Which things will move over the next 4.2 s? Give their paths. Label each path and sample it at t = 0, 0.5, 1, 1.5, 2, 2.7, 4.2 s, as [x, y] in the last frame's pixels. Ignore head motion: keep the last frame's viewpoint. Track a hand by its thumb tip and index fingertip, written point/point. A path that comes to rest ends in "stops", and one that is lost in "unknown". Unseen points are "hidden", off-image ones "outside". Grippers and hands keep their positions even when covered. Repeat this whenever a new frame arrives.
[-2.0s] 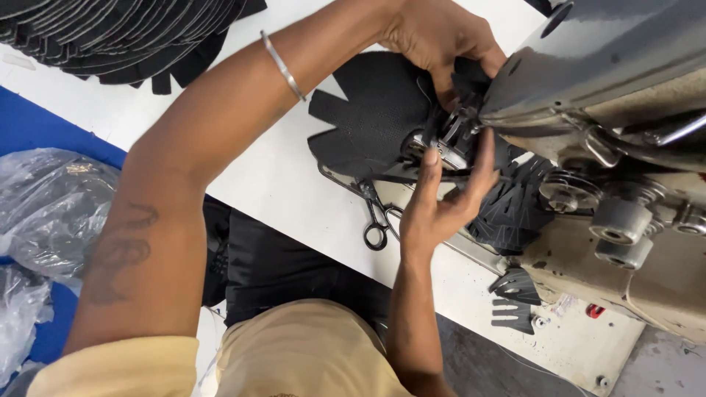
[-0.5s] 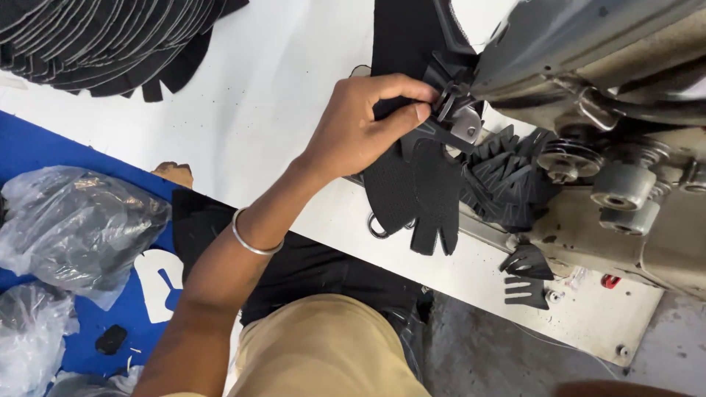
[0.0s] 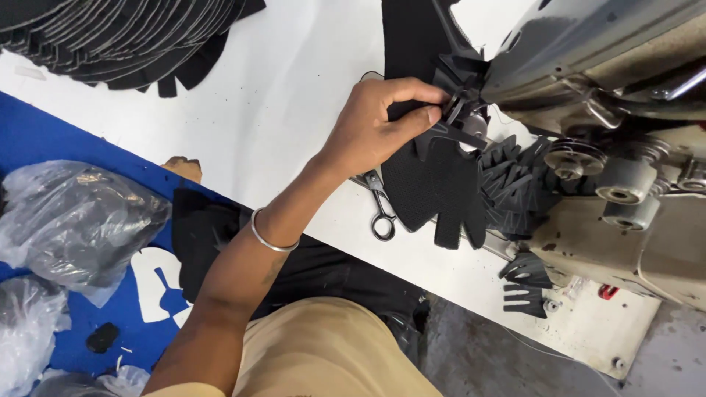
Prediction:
black shoe upper: [428, 143] [420, 123] [398, 124] [395, 131] [392, 119] [427, 129] [433, 131]
left hand: [437, 114]/[445, 103] [432, 142]/[440, 127] [430, 148]/[426, 129] [427, 158]/[426, 133] [428, 143]/[423, 128] [431, 132]/[440, 109] [432, 139]/[432, 104]

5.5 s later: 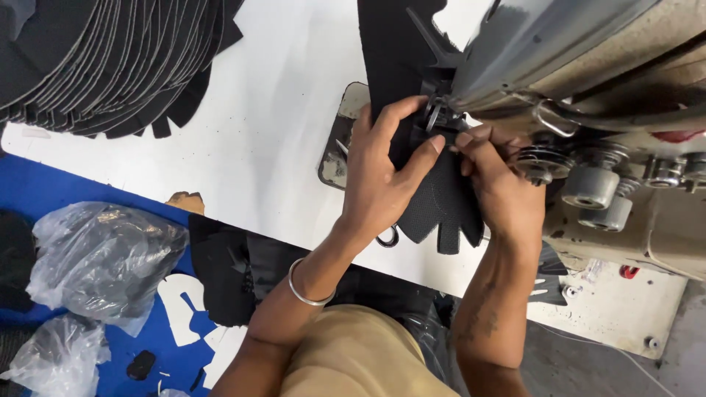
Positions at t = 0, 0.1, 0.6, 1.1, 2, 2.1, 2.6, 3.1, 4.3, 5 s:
black shoe upper: [425, 132] [425, 132] [425, 128] [424, 127] [439, 159] [444, 164] [427, 140] [417, 135] [385, 125] [387, 130]
left hand: [438, 139]/[422, 100] [439, 140]/[422, 100] [437, 139]/[421, 102] [439, 141]/[420, 99] [440, 149]/[429, 100] [440, 149]/[430, 100] [441, 151]/[432, 100] [418, 152]/[409, 108] [422, 113]/[454, 88] [428, 121]/[450, 94]
right hand: [469, 135]/[463, 148] [471, 137]/[462, 150] [463, 137]/[464, 145] [501, 147]/[516, 140] [495, 193]/[537, 165] [494, 193]/[535, 163] [464, 137]/[468, 109] [446, 146]/[439, 91] [425, 145]/[478, 117] [428, 168]/[490, 149]

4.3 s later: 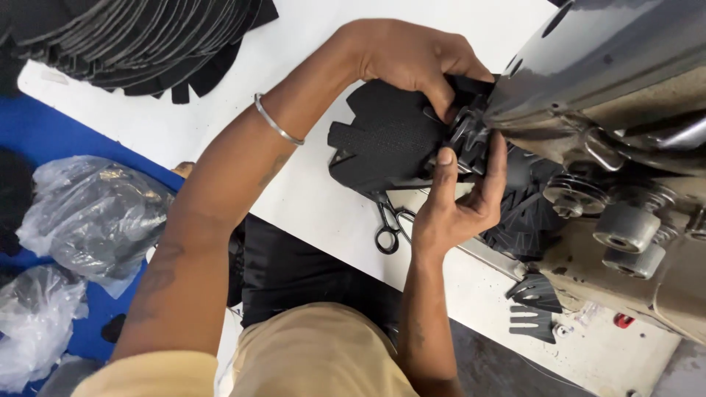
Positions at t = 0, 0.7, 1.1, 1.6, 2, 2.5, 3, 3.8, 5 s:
black shoe upper: [414, 127] [415, 132] [459, 163] [446, 163] [450, 163] [453, 156] [429, 130] [446, 156] [454, 160]
left hand: [451, 120]/[482, 104] [454, 129]/[478, 108] [445, 153]/[457, 122] [432, 144]/[443, 106] [437, 144]/[443, 105] [436, 142]/[441, 114] [453, 172]/[435, 142] [426, 144]/[418, 113] [440, 151]/[450, 105]
right hand: [449, 150]/[500, 132] [448, 172]/[508, 162] [491, 218]/[583, 201] [441, 217]/[483, 188] [465, 210]/[500, 174] [490, 205]/[525, 167] [594, 220]/[581, 197] [485, 200]/[506, 175] [462, 215]/[508, 180]

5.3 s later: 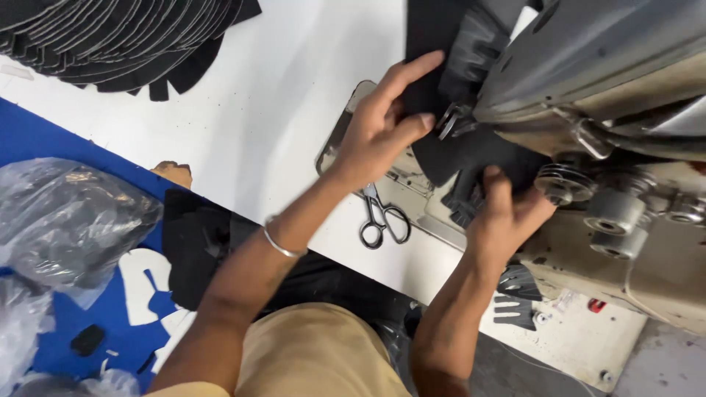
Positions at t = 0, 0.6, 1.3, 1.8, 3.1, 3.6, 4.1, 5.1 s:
black shoe upper: [469, 132] [469, 90] [467, 81] [477, 81] [426, 52] stops
black shoe upper: hidden outside outside outside outside [82, 37] [124, 92] [251, 183]
grey pronged overlay piece: hidden hidden hidden hidden hidden [405, 183] [419, 217] [295, 170]
black-handled scissors: [375, 204] [375, 204] [375, 204] [375, 204] [375, 204] [375, 204] [438, 205] [446, 226]
left hand: [431, 131]/[445, 74] [383, 94]/[358, 31] [380, 104]/[353, 38] [394, 79]/[367, 11] [286, 124]/[286, 106] unknown
right hand: [494, 170]/[531, 148] [569, 87]/[554, 74] [531, 73]/[504, 50] [538, 79]/[518, 59] [481, 195]/[481, 177] [419, 191]/[434, 188] [435, 221]/[443, 225] [311, 172]/[316, 172]

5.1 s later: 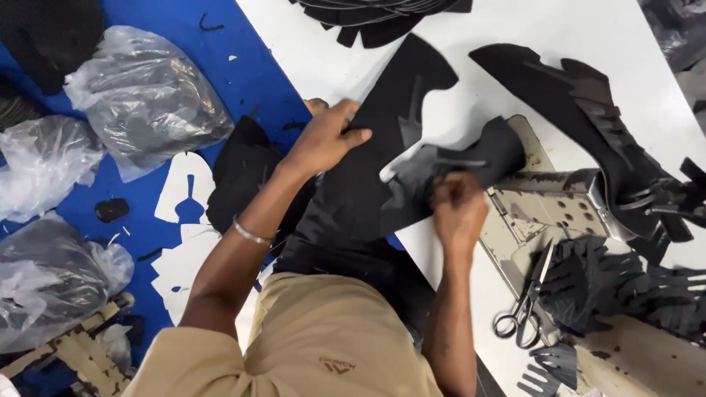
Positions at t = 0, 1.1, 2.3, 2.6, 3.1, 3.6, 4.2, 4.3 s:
black shoe upper: [381, 160] [391, 149] [396, 150] [399, 151] [418, 204] [462, 271] [473, 293] [471, 290]
grey pronged overlay piece: [425, 171] [390, 124] [393, 124] [392, 129] [418, 214] [467, 277] [469, 296] [469, 294]
left hand: [370, 136]/[360, 109] [363, 114]/[358, 113] [370, 127]/[345, 125] [367, 131]/[352, 120] [382, 210]/[341, 196] [456, 263]/[450, 245] [464, 284]/[445, 266] [463, 283]/[452, 268]
right hand: [440, 182]/[444, 184] [410, 107]/[406, 103] [441, 116]/[448, 98] [444, 121]/[448, 105] [480, 212]/[459, 229] [507, 300]/[486, 313] [476, 311]/[478, 313] [476, 309]/[478, 311]

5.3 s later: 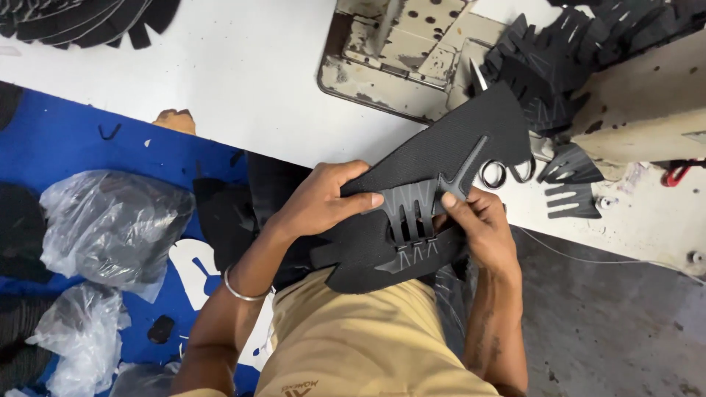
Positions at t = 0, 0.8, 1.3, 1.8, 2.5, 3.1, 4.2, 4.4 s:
black shoe upper: [410, 198] [413, 196] [413, 198] [409, 195] [397, 194] [385, 193] [384, 22] [385, 4]
grey pronged overlay piece: [409, 201] [412, 202] [412, 200] [409, 203] [402, 197] [386, 198] [400, 9] outside
left hand: [381, 200]/[362, 190] [385, 200]/[383, 179] [389, 198]/[367, 190] [391, 192]/[381, 174] [399, 190]/[426, 152] [386, 184]/[397, 170] outside outside
right hand: [445, 199]/[437, 202] [432, 203]/[433, 206] [432, 204]/[433, 205] [428, 211]/[430, 219] [428, 204]/[431, 211] [415, 204]/[417, 206] [439, 34]/[433, 35] [451, 4]/[445, 9]

